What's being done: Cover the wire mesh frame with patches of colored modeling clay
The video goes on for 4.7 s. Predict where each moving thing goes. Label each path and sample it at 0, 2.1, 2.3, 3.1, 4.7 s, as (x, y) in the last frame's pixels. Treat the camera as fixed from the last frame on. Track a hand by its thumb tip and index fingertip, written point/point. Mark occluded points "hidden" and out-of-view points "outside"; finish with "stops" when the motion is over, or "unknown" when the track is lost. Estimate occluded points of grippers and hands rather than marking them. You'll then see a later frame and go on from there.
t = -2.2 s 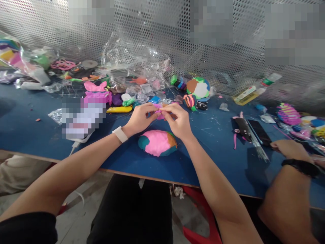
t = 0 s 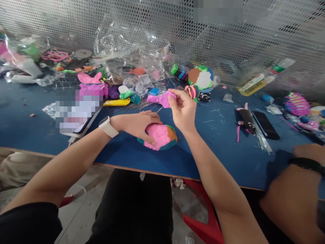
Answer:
wire mesh dome covered with multicolored clay: (158, 136) (157, 100) (158, 98) (160, 90) (154, 93)
flattened purple clay patch: (167, 100) hidden hidden (177, 114) (176, 111)
left hand: (154, 144)/(163, 127) (145, 87)/(153, 88) unknown

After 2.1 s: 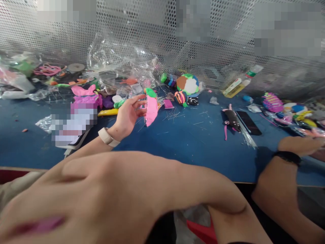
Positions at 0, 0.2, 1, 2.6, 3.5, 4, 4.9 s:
wire mesh dome covered with multicolored clay: (149, 107) (150, 105) (152, 98) (146, 101) (149, 105) (150, 106) (152, 107)
flattened purple clay patch: hidden hidden (169, 118) (168, 116) (152, 117) (153, 119) (155, 118)

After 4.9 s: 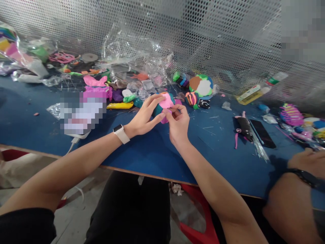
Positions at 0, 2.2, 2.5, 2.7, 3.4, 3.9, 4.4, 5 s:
wire mesh dome covered with multicolored clay: (164, 105) (152, 102) (153, 102) (154, 102) (155, 104) (153, 106) stops
left hand: (166, 115)/(168, 99) (150, 92)/(147, 93) unknown
right hand: (163, 108)/(173, 108) (156, 113)/(164, 111) (157, 112)/(166, 112) (157, 111)/(167, 111) (158, 111)/(162, 111) (159, 111)/(165, 110) (160, 114)/(167, 111) (159, 115)/(164, 109)

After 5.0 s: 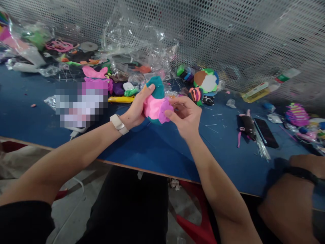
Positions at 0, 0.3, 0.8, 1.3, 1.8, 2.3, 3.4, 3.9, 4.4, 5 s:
wire mesh dome covered with multicolored clay: (155, 100) (152, 96) (152, 92) (154, 93) (149, 95) (150, 94) (149, 93) (150, 93) (152, 93) (153, 93)
flattened purple clay patch: (165, 111) (164, 108) (166, 106) (168, 106) (158, 103) (158, 101) (159, 100) (159, 102) (163, 103) (165, 103)
left hand: (157, 84)/(157, 90) (154, 78)/(154, 84) (156, 84)/(150, 79) (161, 86)/(148, 78) (143, 75)/(151, 82) (147, 75)/(159, 91) (148, 78)/(156, 89) (147, 76)/(158, 86) (156, 78)/(154, 85) (159, 81)/(154, 84)
right hand: (163, 110)/(167, 104) (158, 111)/(160, 100) (160, 109)/(158, 94) (160, 108)/(155, 99) (151, 115)/(155, 95) (156, 113)/(158, 97) (166, 109)/(165, 103) (163, 110)/(165, 104) (161, 110)/(165, 103) (164, 110)/(167, 104)

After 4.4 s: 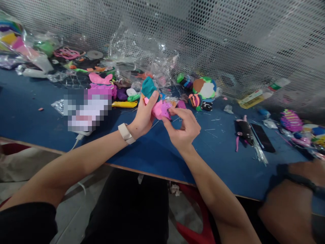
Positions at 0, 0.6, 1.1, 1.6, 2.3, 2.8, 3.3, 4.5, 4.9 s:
wire mesh dome covered with multicolored clay: (154, 100) (156, 99) (156, 99) (168, 97) (171, 95) (169, 103) (165, 109) (166, 135) (165, 134)
flattened purple clay patch: (166, 109) (167, 109) (162, 114) (164, 111) (159, 111) (156, 113) (152, 121) (175, 144) (175, 143)
right hand: (163, 115)/(168, 109) (166, 115)/(169, 110) (155, 122)/(170, 95) (158, 118)/(182, 95) (167, 110)/(170, 101) (168, 109)/(173, 100) (163, 112)/(169, 101) (169, 123)/(165, 123) (173, 109)/(174, 108)

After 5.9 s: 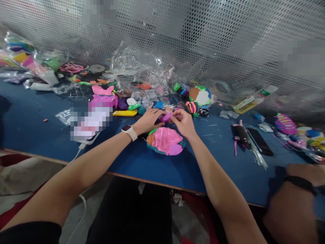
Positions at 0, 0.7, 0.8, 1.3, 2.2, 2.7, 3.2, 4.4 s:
left hand: (163, 123)/(166, 115) (162, 120)/(169, 111) (162, 120)/(170, 111) (161, 118)/(169, 109) (169, 118)/(168, 113) (167, 117)/(167, 112) (167, 109)/(166, 110) (168, 111)/(168, 110)
right hand: (168, 115)/(172, 115) (169, 120)/(171, 113) (170, 120)/(172, 115) (170, 119)/(173, 119) (173, 116)/(171, 116) (174, 114)/(174, 120) (179, 118)/(173, 113) (171, 122)/(171, 112)

